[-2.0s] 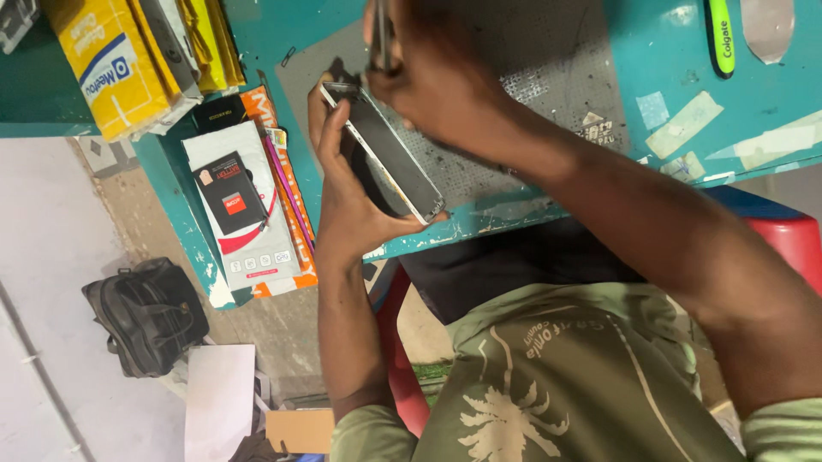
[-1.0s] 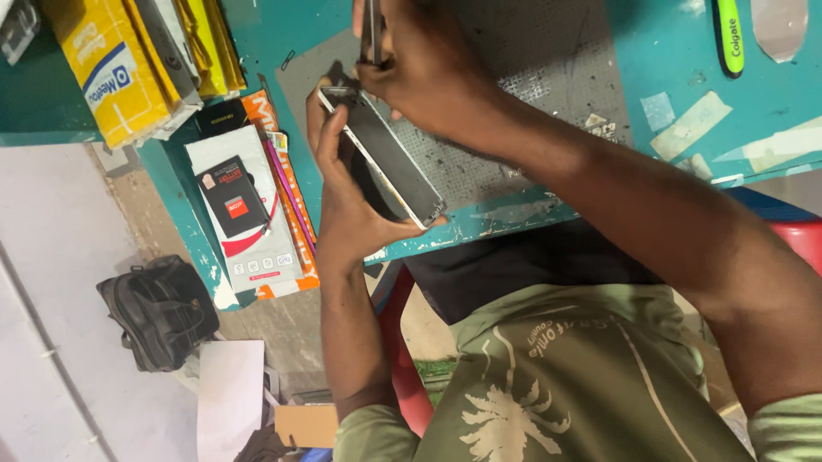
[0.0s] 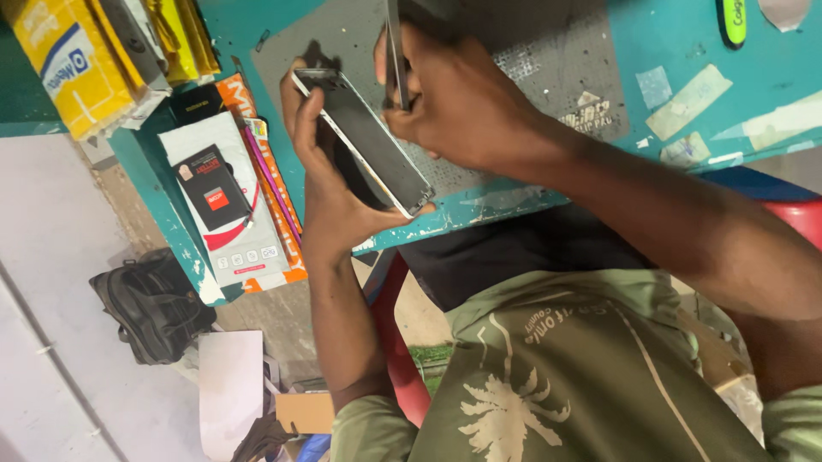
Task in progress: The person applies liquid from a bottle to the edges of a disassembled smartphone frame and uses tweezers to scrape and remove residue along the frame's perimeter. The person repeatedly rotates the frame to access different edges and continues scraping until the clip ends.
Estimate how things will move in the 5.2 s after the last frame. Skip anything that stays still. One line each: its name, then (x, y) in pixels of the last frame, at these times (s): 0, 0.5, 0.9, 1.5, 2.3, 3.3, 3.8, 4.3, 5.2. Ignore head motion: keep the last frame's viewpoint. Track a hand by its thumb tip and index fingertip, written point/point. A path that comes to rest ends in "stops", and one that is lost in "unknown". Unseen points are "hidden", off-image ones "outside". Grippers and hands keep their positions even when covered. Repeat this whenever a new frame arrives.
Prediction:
silver smartphone frame: (363, 141) (365, 145) (330, 151) (315, 239) (381, 274) (346, 268) (352, 245) (332, 213) (324, 235)
metal tweezers: (396, 54) (456, 108) (479, 71) (477, 64) stops
green Colgate toothbrush: (732, 13) (732, 13) (732, 13) outside (445, 110) (506, 204) (525, 206) (512, 227) (514, 228)
left hand: (440, 217)/(315, 101) (443, 209)/(313, 102) (425, 217)/(264, 130) (427, 305)/(216, 241) (473, 338)/(278, 283) (456, 336)/(242, 266) (459, 305)/(254, 240) (455, 263)/(248, 210) (427, 259)/(245, 261)
right hand: (393, 120)/(397, 78) (443, 187)/(446, 148) (477, 138)/(495, 56) outside (456, 107)/(408, 93) (512, 183)/(481, 189) (545, 187)/(518, 191) (516, 218)/(493, 218) (517, 206)/(505, 204)

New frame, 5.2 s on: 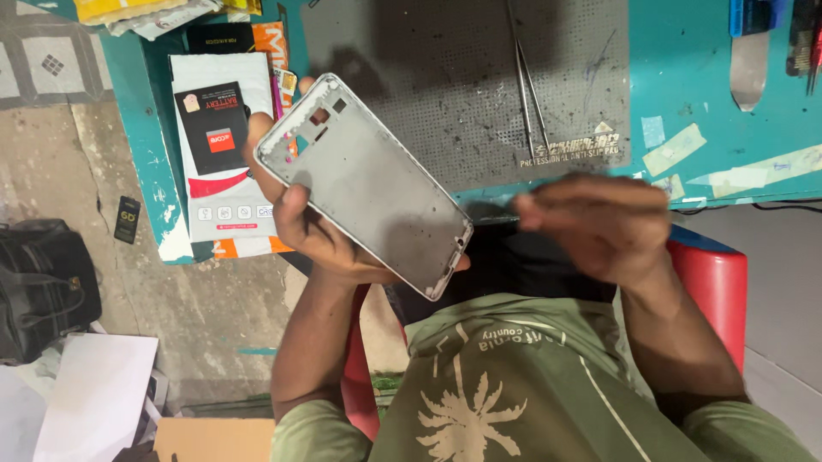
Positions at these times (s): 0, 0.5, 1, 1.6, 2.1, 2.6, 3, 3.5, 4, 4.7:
silver smartphone frame: (365, 186) (391, 161) (432, 185) (431, 179) (429, 177) (424, 182) (410, 189) (411, 191) (405, 200) (416, 194)
metal tweezers: (525, 85) (525, 85) (525, 85) (525, 85) (513, 79) (569, 180) (565, 191) (525, 199) (520, 197) (510, 198)
green Colgate toothbrush: (546, 208) outside stops
left hand: (443, 238)/(294, 184) (470, 223)/(357, 175) (466, 258)/(404, 213) (456, 237)/(392, 133) (456, 238)/(410, 163) (450, 233)/(406, 165) (408, 222)/(395, 144) (426, 243)/(392, 166) (430, 242)/(389, 170) (448, 240)/(389, 199)
right hand: (524, 207)/(522, 199) (565, 93)/outside (472, 255)/(477, 86) (461, 234)/(475, 63) (512, 117)/(537, 111) (520, 184)/(531, 158) (517, 189)/(519, 151) (485, 193)/(490, 161) (477, 198)/(482, 164) (470, 196)/(472, 163)

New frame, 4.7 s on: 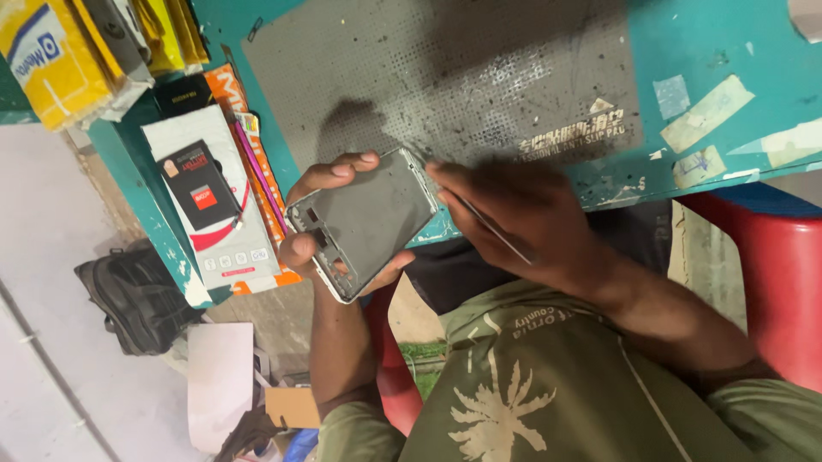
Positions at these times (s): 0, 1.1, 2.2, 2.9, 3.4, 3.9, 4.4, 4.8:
silver smartphone frame: (365, 222) (337, 205) (349, 199) (340, 203) (274, 269) (286, 264) (273, 271) (288, 263)
metal tweezers: (473, 209) (500, 140) stops
left hand: (419, 256)/(320, 247) (367, 254)/(234, 188) (377, 243)/(267, 176) (373, 239)/(245, 182) (265, 324)/(175, 246) (228, 316)/(239, 221) (285, 335)/(218, 235) (217, 311)/(241, 224)
right hand: (444, 199)/(432, 167) (544, 166)/(503, 115) outside outside outside (403, 25)/(356, 36) (400, 46)/(360, 53) (400, 51)/(359, 53)

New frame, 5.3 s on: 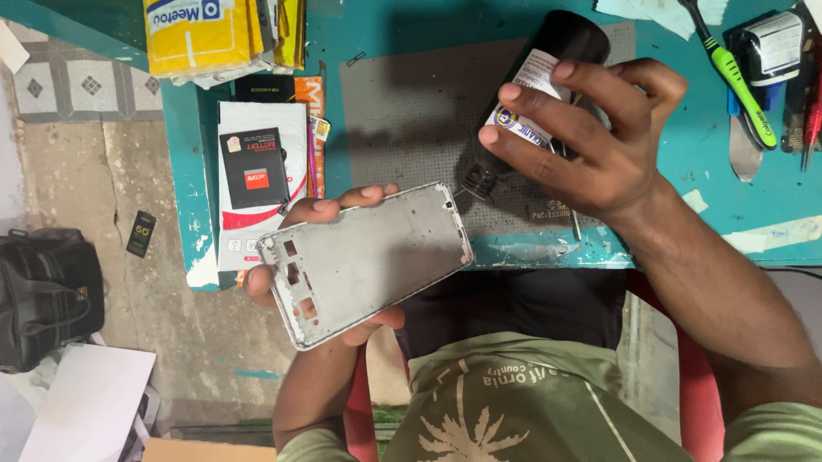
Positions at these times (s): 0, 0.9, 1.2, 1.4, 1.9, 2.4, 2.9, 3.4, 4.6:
silver smartphone frame: (366, 263) (417, 223) (412, 217) (411, 212) (413, 204) (417, 209) (419, 212) (419, 212) (412, 214)
metal tweezers: (574, 218) (574, 218) (574, 218) (574, 218) (639, 156) (637, 133) (642, 129) (666, 137) (722, 120)
black bottle with needle tip: (539, 95) (512, 13) outside outside hidden hidden hidden hidden hidden
left hand: (299, 300)/(329, 227) (456, 259)/(387, 214) (450, 255)/(373, 199) (450, 252)/(373, 196) (442, 254)/(375, 187) (446, 258)/(386, 196) (449, 263)/(391, 197) (449, 263)/(391, 200) (440, 268)/(383, 199)

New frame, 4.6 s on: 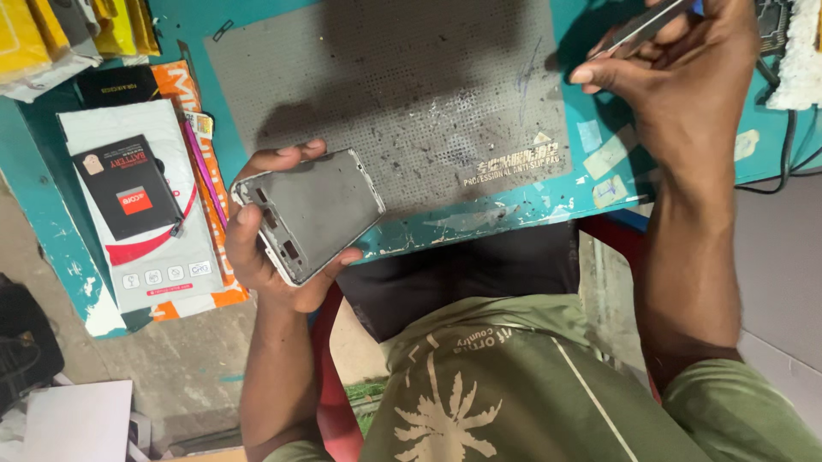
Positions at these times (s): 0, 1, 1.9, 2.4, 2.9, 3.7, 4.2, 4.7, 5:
silver smartphone frame: (310, 213) (307, 213) (327, 217) (327, 214) (324, 218) (317, 218) stops
metal tweezers: (649, 26) (609, 61) (418, 91) (409, 96) (423, 108) (414, 100) (432, 99) (427, 100) (426, 103)
left hand: (367, 259)/(254, 212) (366, 258)/(258, 216) (385, 260)/(285, 218) (383, 248)/(291, 216) (307, 244)/(307, 173) (290, 241)/(297, 178) (268, 239)/(300, 183) (265, 238)/(296, 180) (279, 236)/(298, 183)
right hand: (597, 51)/(651, 14) (569, 88)/(589, 59) (370, 144)/(392, 104) (367, 143)/(387, 105) (371, 150)/(389, 114) (371, 148)/(389, 115) stops

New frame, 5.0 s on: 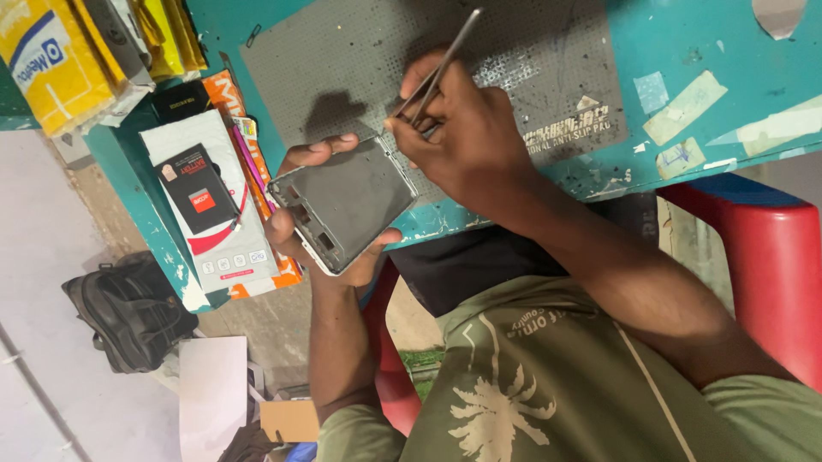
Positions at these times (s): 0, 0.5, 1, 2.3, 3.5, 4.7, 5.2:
left hand: (307, 222)/(327, 168) (329, 228)/(319, 163) (333, 225)/(326, 162) (335, 227)/(325, 164) (334, 235)/(310, 168) (313, 232)/(320, 171) (356, 241)/(297, 182)
right hand: (389, 123)/(409, 83) (395, 121)/(412, 85) (393, 124)/(411, 88) (398, 130)/(418, 90) (402, 143)/(418, 100) (399, 145)/(413, 100) (397, 148)/(410, 102)

